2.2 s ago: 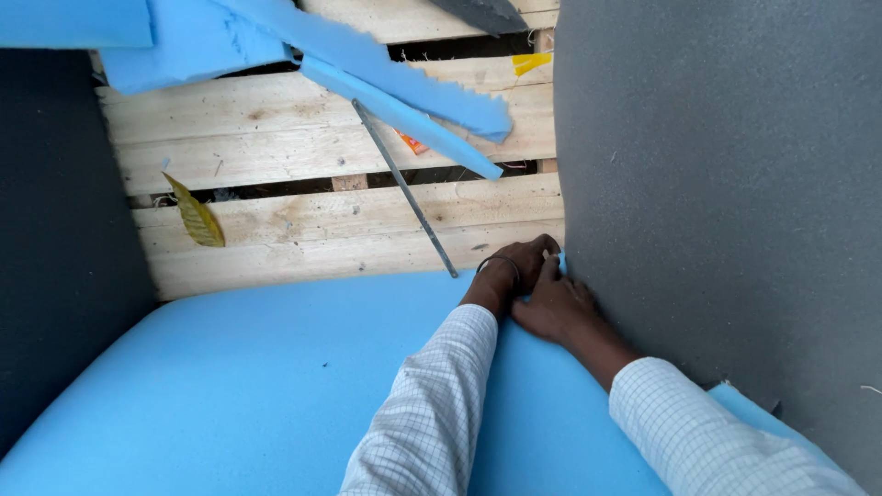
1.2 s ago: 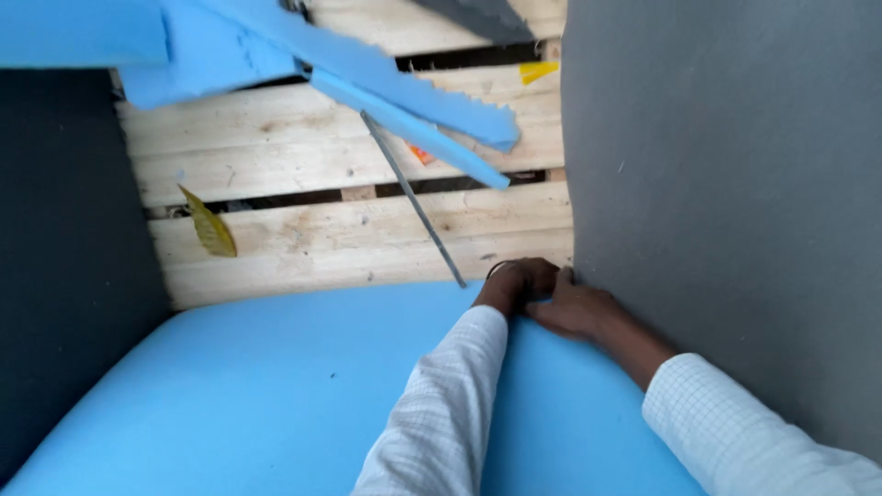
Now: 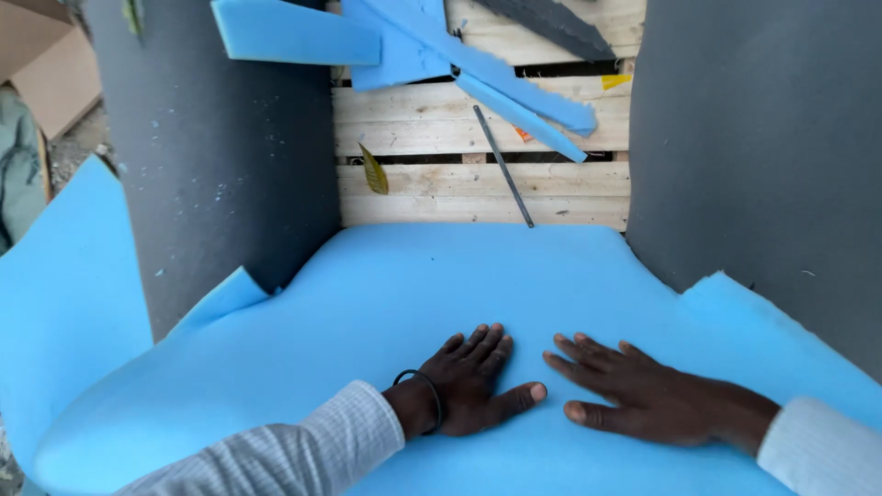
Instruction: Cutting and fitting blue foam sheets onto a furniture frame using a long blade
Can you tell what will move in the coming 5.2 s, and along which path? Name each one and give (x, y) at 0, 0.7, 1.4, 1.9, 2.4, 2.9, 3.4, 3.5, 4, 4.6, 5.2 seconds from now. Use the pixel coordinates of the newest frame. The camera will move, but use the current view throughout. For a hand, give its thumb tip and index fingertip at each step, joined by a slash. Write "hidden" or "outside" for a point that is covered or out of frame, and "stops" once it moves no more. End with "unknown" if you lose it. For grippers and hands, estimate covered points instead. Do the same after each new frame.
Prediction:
large blue foam padding sheet: (455, 344) (491, 434) (453, 437) (456, 399) (448, 386) (439, 438) (421, 447) (414, 449) (412, 444) (412, 464) (401, 427)
left hand: (542, 391)/(509, 337) outside/(513, 449) outside/(509, 467) outside/(514, 454) outside/(518, 444) outside/(512, 477) (309, 423)/(288, 406) (294, 440)/(277, 420) (287, 387)/(282, 379) (333, 426)/(345, 401) (322, 477)/(312, 424)
right hand: (573, 414)/(543, 355) outside/(587, 427) (758, 430)/(783, 400) (688, 332)/(705, 313) (699, 323)/(704, 293) (585, 450)/(603, 405) (579, 427)/(592, 402) (549, 407)/(575, 387) (330, 429)/(374, 407) (350, 448)/(354, 409) (458, 414)/(496, 357)

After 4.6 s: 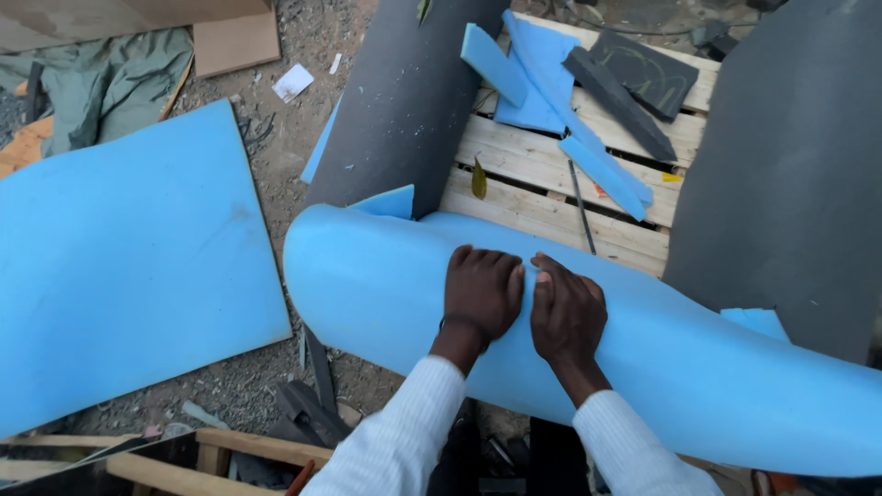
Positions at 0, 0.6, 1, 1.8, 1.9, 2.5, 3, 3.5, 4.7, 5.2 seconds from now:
long thin metal blade: (582, 207) (582, 207) (582, 207) (582, 207) (582, 207) (582, 207) (568, 177) (550, 175) (299, 248) (388, 273)
large blue foam padding sheet: (558, 324) (549, 302) (509, 286) (504, 217) (500, 216) (494, 224) (494, 224) (512, 256) (488, 320) (495, 311)
left hand: (522, 271)/(513, 272) (521, 291)/(514, 260) (524, 282)/(517, 255) (403, 217)/(370, 201) (403, 205)/(377, 193) (602, 226)/(582, 211) (596, 228)/(565, 208) (483, 217)/(440, 195) (356, 255)/(356, 259) (343, 259)/(341, 247)
right hand: (546, 276)/(536, 266) (614, 284)/(615, 283) (564, 268)/(582, 264) (381, 275)/(357, 230) (387, 266)/(360, 233) (569, 233)/(578, 223) (572, 207)/(570, 199) (549, 179)/(543, 174) (370, 276)/(377, 274) (445, 305)/(451, 296)

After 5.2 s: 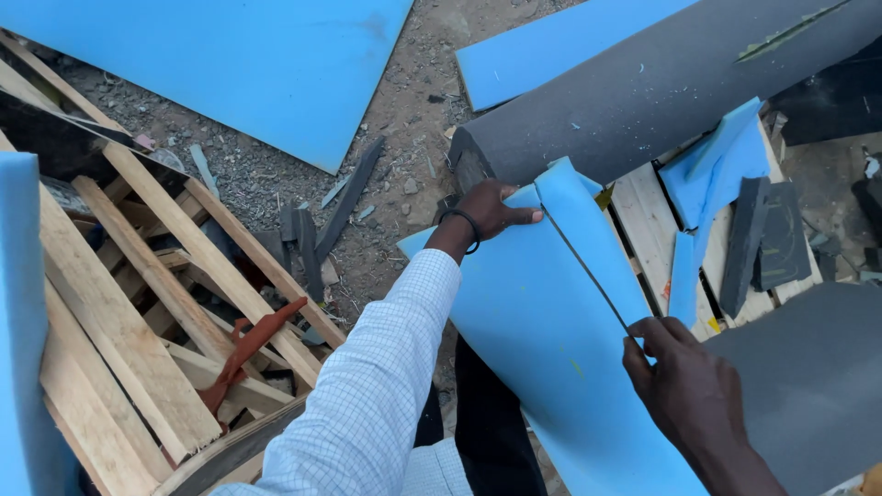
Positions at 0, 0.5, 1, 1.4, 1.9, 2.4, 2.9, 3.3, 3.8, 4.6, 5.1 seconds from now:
long thin metal blade: (588, 273) (565, 241) (547, 248) (564, 273) (604, 305) (630, 346) (665, 398) (711, 474) outside outside outside
large blue foam padding sheet: (593, 344) (600, 353) (608, 352) (606, 347) (618, 342) (625, 308) (638, 335) (657, 362) (638, 357) (644, 348) (660, 371)
wide blue foam offcut: hidden hidden hidden hidden hidden (497, 277) (536, 335) (575, 391) (593, 452) (604, 438) (646, 485)
left hand: (541, 216)/(517, 187) (542, 227)/(514, 186) (543, 225)/(517, 187) (536, 224)/(513, 187) (546, 238)/(545, 205) (590, 314)/(584, 311) (598, 339)/(599, 338) (625, 385)/(627, 381) (621, 430)/(636, 409) (656, 469)/(657, 466) outside
right hand: (629, 347)/(631, 339) (615, 286)/(605, 269) (609, 265)/(583, 254) (619, 301)/(592, 279) (656, 348)/(630, 325) (684, 399)/(657, 383) (725, 475)/(684, 434) outside/(728, 495) outside outside outside

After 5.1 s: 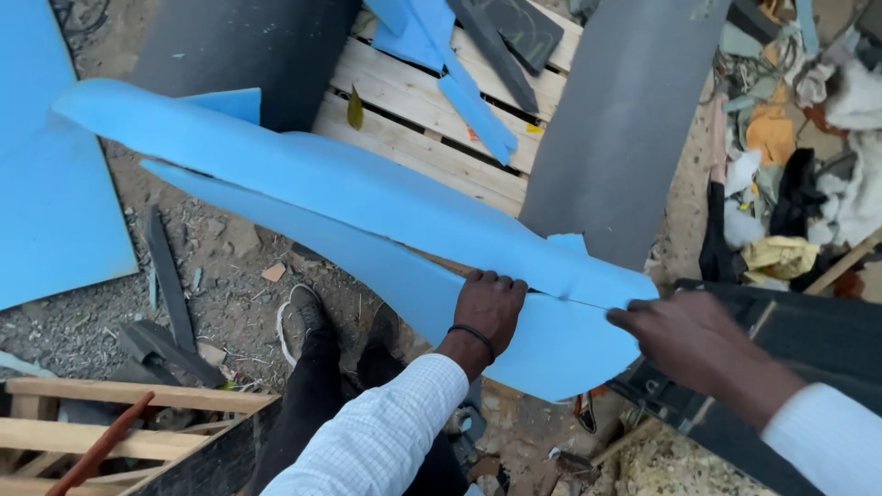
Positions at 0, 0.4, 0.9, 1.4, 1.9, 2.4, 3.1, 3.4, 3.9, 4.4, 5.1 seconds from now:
long thin metal blade: (588, 304) (636, 329) (645, 328) (656, 335) (703, 353) (635, 299) (465, 164) (327, 158) (210, 189) (155, 155) (170, 112)
large blue foam padding sheet: (393, 196) (407, 201) (419, 212) (424, 211) (425, 216) (425, 216) (425, 216) (425, 216) (425, 216) (425, 216) (351, 187)
wide blue foam offcut: (434, 296) (479, 314) (498, 319) (503, 324) (514, 340) (849, 356) outside outside stops
left hand: (511, 300)/(517, 290) (507, 303)/(515, 295) (525, 317)/(542, 310) (527, 314)/(544, 306) (495, 325)/(515, 321) (755, 344)/(733, 314) (349, 118)/(343, 83) (226, 125)/(223, 111) (108, 149)/(104, 125) (136, 151)/(138, 139) (108, 137)/(109, 132)
right hand: (655, 331)/(609, 315) (718, 381)/(687, 345) (713, 364)/(709, 358) (693, 370)/(681, 349) (762, 401)/(751, 371) (844, 446)/(834, 438) (495, 266)/(458, 277) (317, 254)/(324, 241) (149, 263)/(178, 258) (121, 248)/(132, 246) (128, 194)/(129, 203)

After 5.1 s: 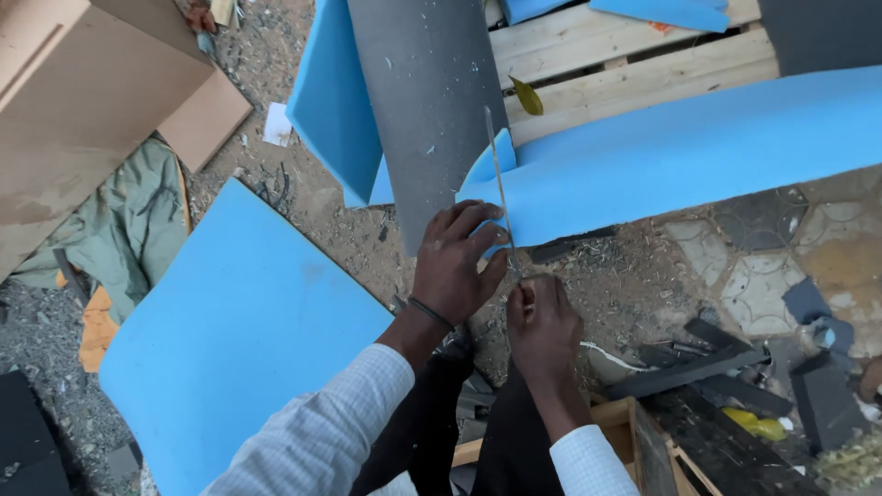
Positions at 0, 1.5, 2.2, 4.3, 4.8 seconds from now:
long thin metal blade: (502, 196) (517, 156) (514, 204) hidden (645, 96)
large blue foam padding sheet: (689, 152) (662, 165) (667, 172) (676, 200) (683, 161)
left hand: (503, 248)/(505, 242) (487, 221)/(484, 191) (474, 219)/(482, 204) (484, 160)/(487, 150) (410, 112)/(419, 97)
right hand: (520, 289)/(524, 297) (524, 278)/(533, 268) (527, 294)/(533, 291) unknown

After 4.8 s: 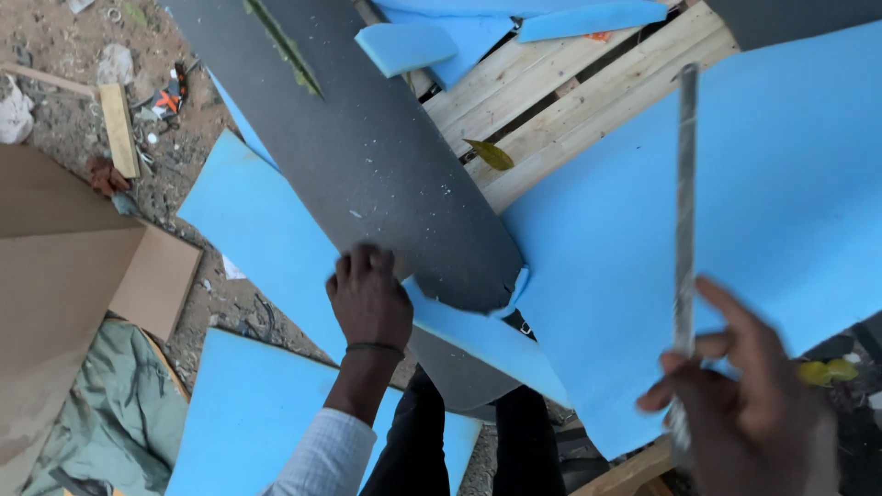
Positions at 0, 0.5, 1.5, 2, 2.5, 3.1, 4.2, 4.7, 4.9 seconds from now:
long thin metal blade: (685, 234) (668, 172) (689, 162) (688, 156) (524, 324) (507, 308) (531, 341) (508, 285) (510, 291)
large blue foam padding sheet: (717, 234) (687, 227) (719, 211) (710, 216) (713, 237) (700, 257) (668, 259) stops
left hand: (395, 284)/(399, 263) (508, 306)/(505, 297) (543, 297)/(530, 286) (553, 298)/(516, 279) (513, 260)/(504, 265) (514, 248)/(502, 253) (504, 315)/(499, 306) (503, 308)/(499, 303) (503, 305)/(503, 303)
right hand: (680, 354)/(707, 281) (643, 288)/(673, 240) (642, 289)/(676, 245) (642, 288)/(675, 248) (495, 445)/(514, 394) (488, 369)/(506, 328) (559, 432)/(567, 419) (578, 438)/(551, 401) (593, 447)/(557, 406)

